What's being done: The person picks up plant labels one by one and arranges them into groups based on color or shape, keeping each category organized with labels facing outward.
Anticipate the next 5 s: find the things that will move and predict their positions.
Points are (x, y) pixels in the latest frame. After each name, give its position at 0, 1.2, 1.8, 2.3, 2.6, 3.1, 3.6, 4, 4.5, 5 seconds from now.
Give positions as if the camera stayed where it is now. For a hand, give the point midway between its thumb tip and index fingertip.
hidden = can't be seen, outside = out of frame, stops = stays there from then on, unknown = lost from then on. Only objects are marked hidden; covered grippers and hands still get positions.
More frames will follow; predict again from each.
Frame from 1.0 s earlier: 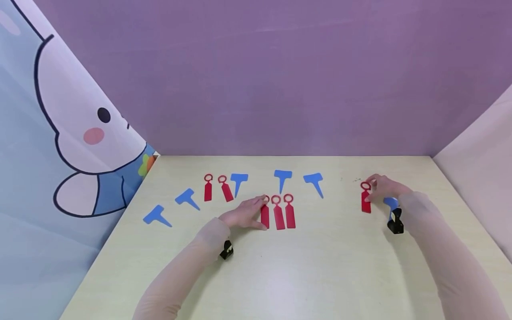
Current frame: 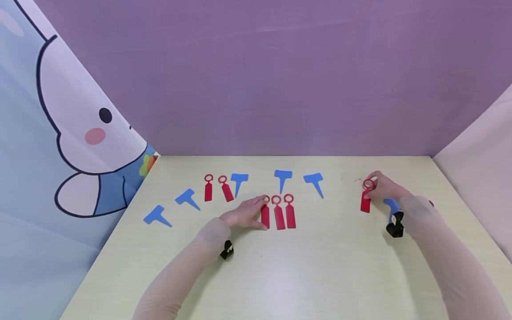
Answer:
red ring-top plant label: (366, 198) (346, 198) (326, 204) (314, 209) (310, 210) (305, 212) stops
right hand: (365, 188) (346, 184) (325, 189) (313, 194) (308, 196) (303, 198) stops

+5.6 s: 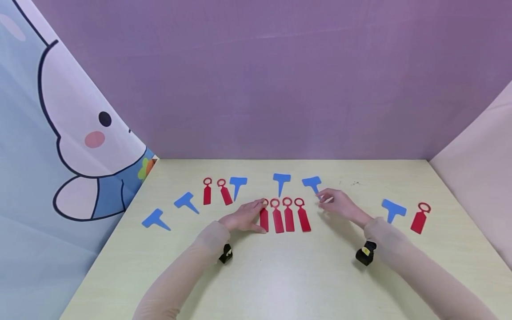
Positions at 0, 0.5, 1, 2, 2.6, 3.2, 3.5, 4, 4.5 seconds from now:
right hand: (318, 201) (339, 199) (366, 197) (412, 204) (420, 210) stops

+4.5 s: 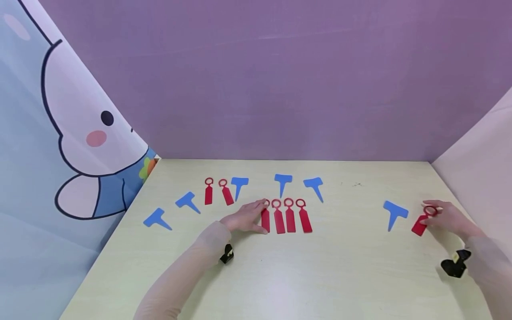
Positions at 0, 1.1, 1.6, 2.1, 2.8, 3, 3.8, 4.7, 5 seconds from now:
red ring-top plant label: (423, 222) hidden hidden (416, 217) (390, 213) (383, 213) (351, 211) (327, 213) (322, 213)

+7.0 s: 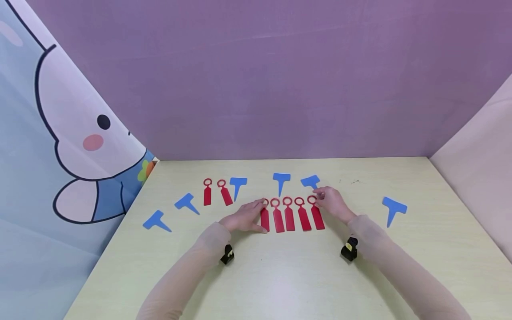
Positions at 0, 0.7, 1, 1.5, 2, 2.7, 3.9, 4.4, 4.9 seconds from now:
right hand: (314, 197) (317, 211) (315, 214) (315, 218) stops

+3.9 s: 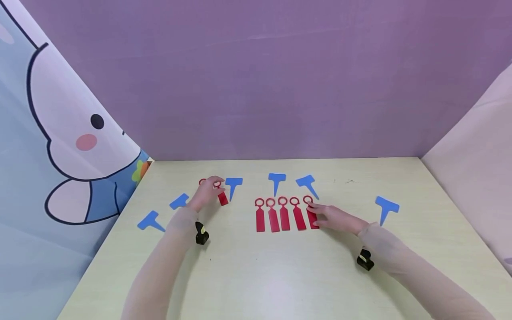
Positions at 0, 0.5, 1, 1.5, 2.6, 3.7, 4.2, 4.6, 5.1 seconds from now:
red ring-top plant label: (222, 195) (221, 194) (221, 194) (221, 194) (221, 194) (221, 194) (221, 192) (226, 195) (233, 202)

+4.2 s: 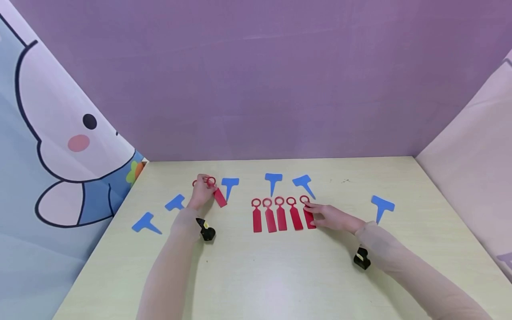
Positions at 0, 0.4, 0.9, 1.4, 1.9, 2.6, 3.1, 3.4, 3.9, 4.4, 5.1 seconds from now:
red ring-top plant label: (218, 193) (222, 196) (230, 203) (239, 210) (243, 214) stops
left hand: (210, 182) (214, 181) (225, 188) (237, 194) (243, 198) (245, 199) (245, 201) (245, 201) (244, 202) (242, 197) (221, 191)

